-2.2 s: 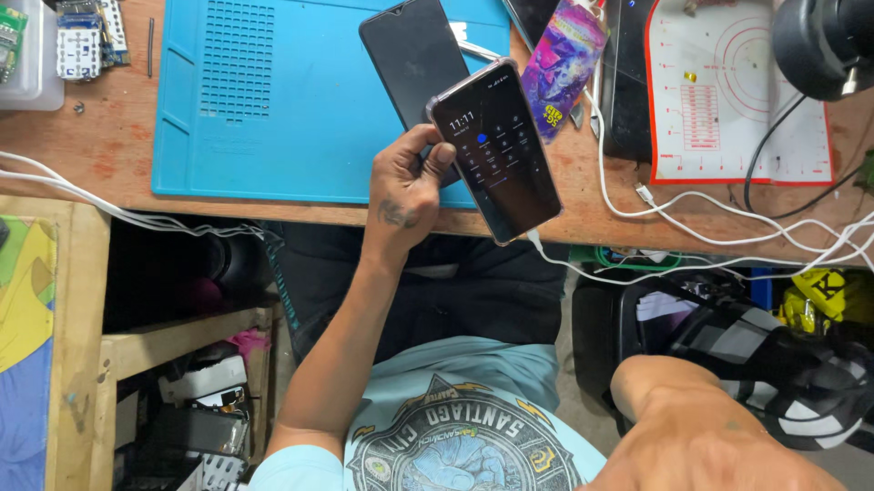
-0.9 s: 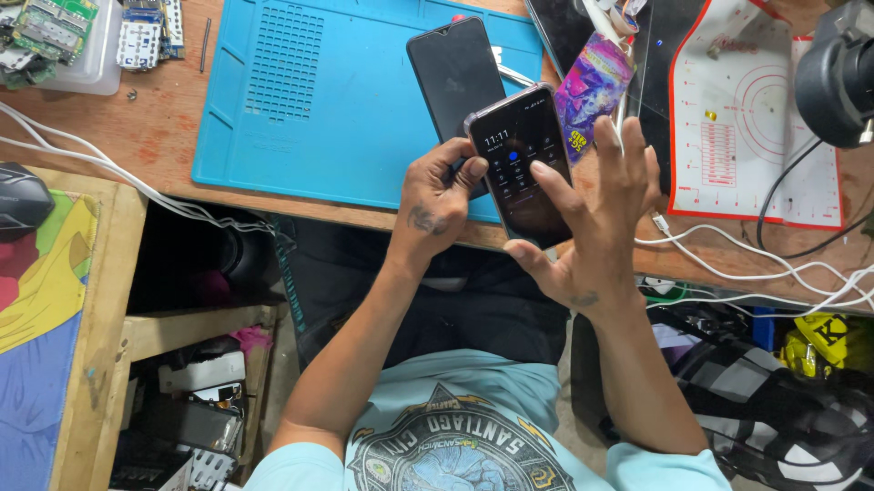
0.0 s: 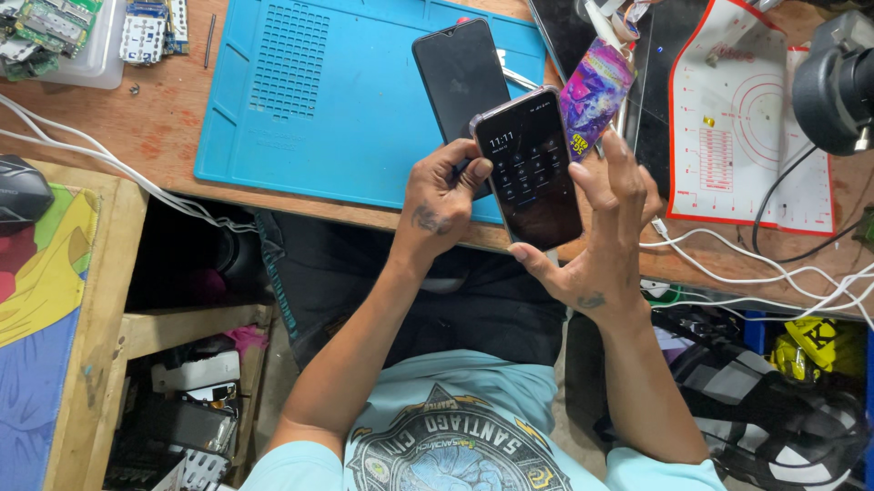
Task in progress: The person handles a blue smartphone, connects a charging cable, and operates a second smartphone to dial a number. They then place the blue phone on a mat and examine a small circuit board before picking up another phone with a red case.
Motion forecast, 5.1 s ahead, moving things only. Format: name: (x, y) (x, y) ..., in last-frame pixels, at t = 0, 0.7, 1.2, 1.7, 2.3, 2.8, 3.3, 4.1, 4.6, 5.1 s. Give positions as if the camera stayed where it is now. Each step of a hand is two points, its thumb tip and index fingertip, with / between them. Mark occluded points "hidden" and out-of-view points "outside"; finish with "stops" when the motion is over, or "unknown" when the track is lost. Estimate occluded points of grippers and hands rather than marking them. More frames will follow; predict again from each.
blue smartphone: (462, 79) (462, 78) (461, 79) (460, 80) (462, 80) (462, 79) (468, 99) (479, 93) (488, 99) (489, 98)
smartphone in clear case: (529, 170) (528, 173) (528, 171) (527, 176) (528, 174) (527, 172) (574, 163) (757, 113) (742, 123) (752, 126)
white charging cable: (590, 288) (590, 288) (590, 288) (590, 288) hidden hidden hidden (771, 264) (764, 266) (766, 274)
left hand: (495, 160)/(501, 161) (495, 162)/(501, 161) (494, 161)/(500, 159) (494, 161)/(500, 159) (494, 160)/(501, 158) (494, 159)/(499, 160) (493, 152)/(502, 155) (495, 145)/(498, 120) (502, 151)/(470, 64) (503, 148)/(469, 62)
right hand: (511, 248)/(577, 166) (540, 238)/(616, 134) (513, 228)/(590, 136) (532, 248)/(597, 135) (516, 229)/(586, 137) (486, 243)/(581, 142) (546, 235)/(634, 141) (714, 176)/(802, 96) (711, 179)/(786, 97) (718, 183)/(792, 103)

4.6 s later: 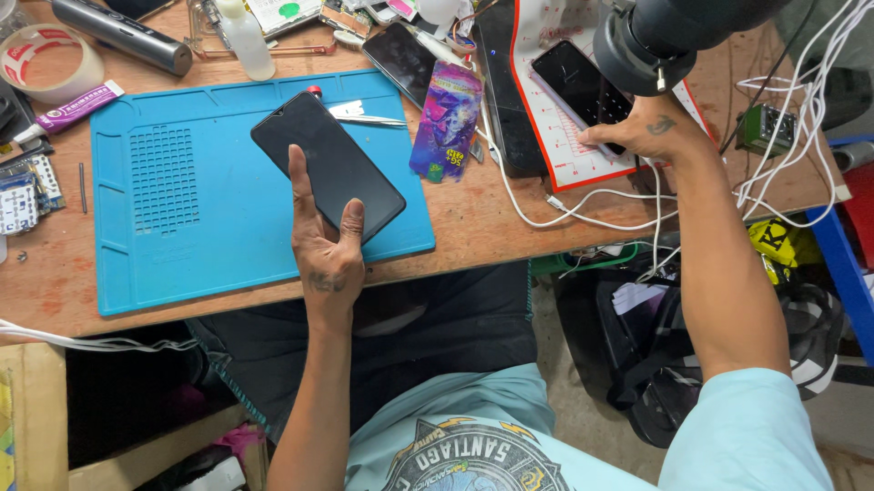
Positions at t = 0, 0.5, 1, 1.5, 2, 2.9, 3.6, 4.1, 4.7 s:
white charging cable: (658, 205) (658, 212) (662, 217) (663, 227) stops
right hand: (582, 147)/(611, 56) (582, 150)/(612, 61) (627, 162)/(661, 122) (614, 171)/(643, 138) (637, 160)/(663, 150) (643, 154)/(656, 147) (640, 161)/(648, 144) stops

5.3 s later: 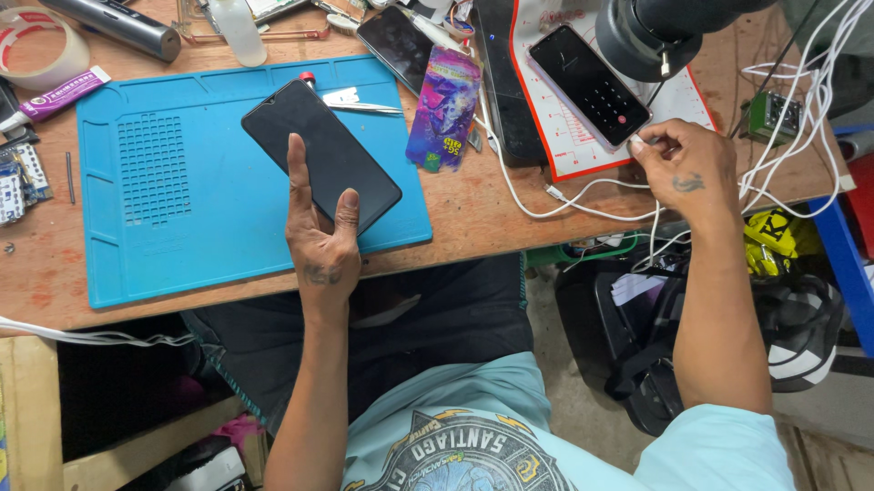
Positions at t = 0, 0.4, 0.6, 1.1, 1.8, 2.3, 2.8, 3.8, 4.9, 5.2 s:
blue smartphone: (321, 158) (321, 159) (320, 157) (322, 157) (322, 157) (315, 154) (334, 161) (365, 179) (330, 178) (330, 181)
white charging cable: hidden hidden hidden hidden hidden hidden hidden (475, 206) (422, 202) (442, 207)
left hand: (356, 192)/(297, 139) (356, 193)/(290, 139) (357, 191)/(283, 138) (358, 194)/(289, 139) (361, 189)/(257, 145) (356, 193)/(273, 153) (373, 198)/(294, 153) (407, 218)/(375, 185) (372, 201)/(344, 182) (339, 199)/(334, 178)
right hand: (636, 147)/(644, 137) (635, 147)/(650, 135) (641, 134)/(662, 113) (570, 123)/(608, 56) (605, 133)/(636, 97) (793, 236)/(807, 230) (556, 280)/(553, 267) (558, 186)/(531, 237) (398, 206)/(403, 188) (416, 209)/(421, 189)

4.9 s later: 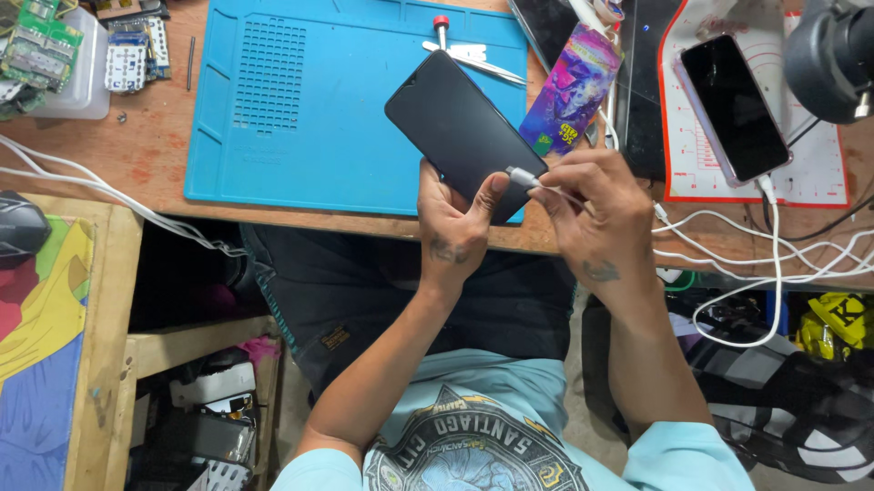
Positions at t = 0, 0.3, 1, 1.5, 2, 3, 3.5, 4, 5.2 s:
blue smartphone: (466, 136) (459, 137) (455, 137) (450, 135) (452, 135) (454, 132) (453, 130) (479, 137) (603, 86)
white charging cable: (560, 192) (576, 203) (560, 204) (558, 206) (558, 207) (559, 206) (558, 204) (573, 224) (647, 275)
left hand: (505, 174)/(475, 144) (465, 160)/(460, 135) (457, 162)/(455, 133) (474, 169)/(451, 134) (483, 170)/(462, 142) (488, 170)/(468, 157) (489, 169)/(468, 157) (510, 184)/(485, 140) (509, 193)/(507, 160)
right hand: (531, 187)/(545, 171) (547, 196)/(560, 177) (531, 203)/(540, 189) (533, 204)/(538, 198) (528, 205)/(535, 197) (528, 204)/(537, 196) (531, 198)/(539, 191) (514, 235)/(574, 135) (578, 163)/(668, 60)

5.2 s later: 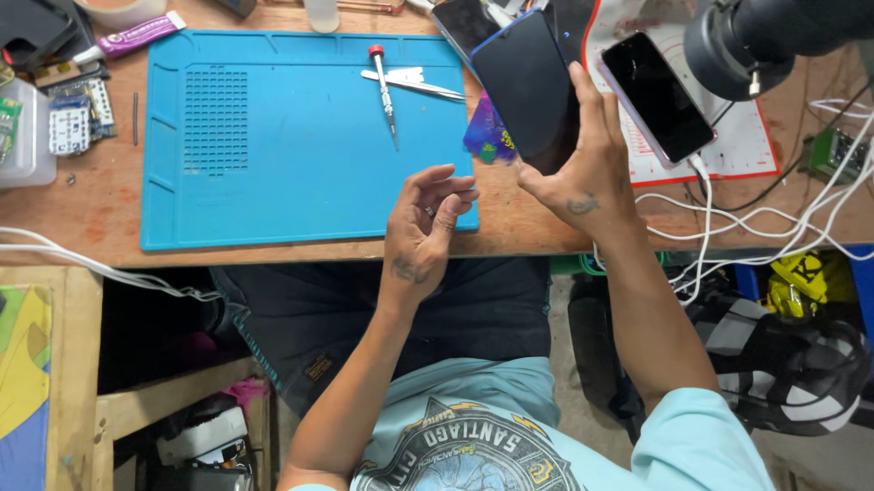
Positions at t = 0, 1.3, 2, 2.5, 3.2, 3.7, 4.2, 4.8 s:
blue smartphone: (529, 90) (516, 84) (497, 83) (486, 98) (487, 104) (485, 105) stops
white charging cable: (598, 259) hidden hidden hidden hidden hidden (537, 171) (563, 205)
left hand: (458, 200)/(452, 170) (465, 202)/(464, 176) (463, 201)/(462, 175) (462, 201)/(462, 175) (416, 101)/(419, 83) (352, 133)/(357, 121) (356, 147)/(361, 134) (365, 156)/(373, 145)
right hand: (520, 164)/(580, 60) (504, 150)/(562, 59) (494, 146)/(547, 71) (481, 157)/(546, 68) (491, 173)/(532, 68) (487, 171)/(532, 67) (480, 169)/(530, 75) (474, 152)/(526, 87)

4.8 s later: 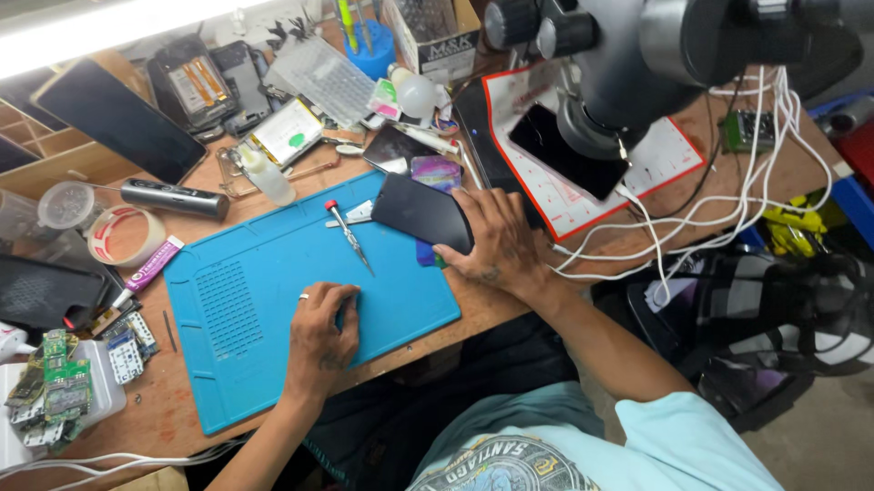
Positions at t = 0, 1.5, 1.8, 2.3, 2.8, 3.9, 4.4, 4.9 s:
right hand: (439, 252)/(457, 188) (460, 284)/(470, 289) (455, 287)/(468, 291) (423, 346)/(447, 345) (420, 334)/(443, 338) (422, 256)/(436, 190) stops

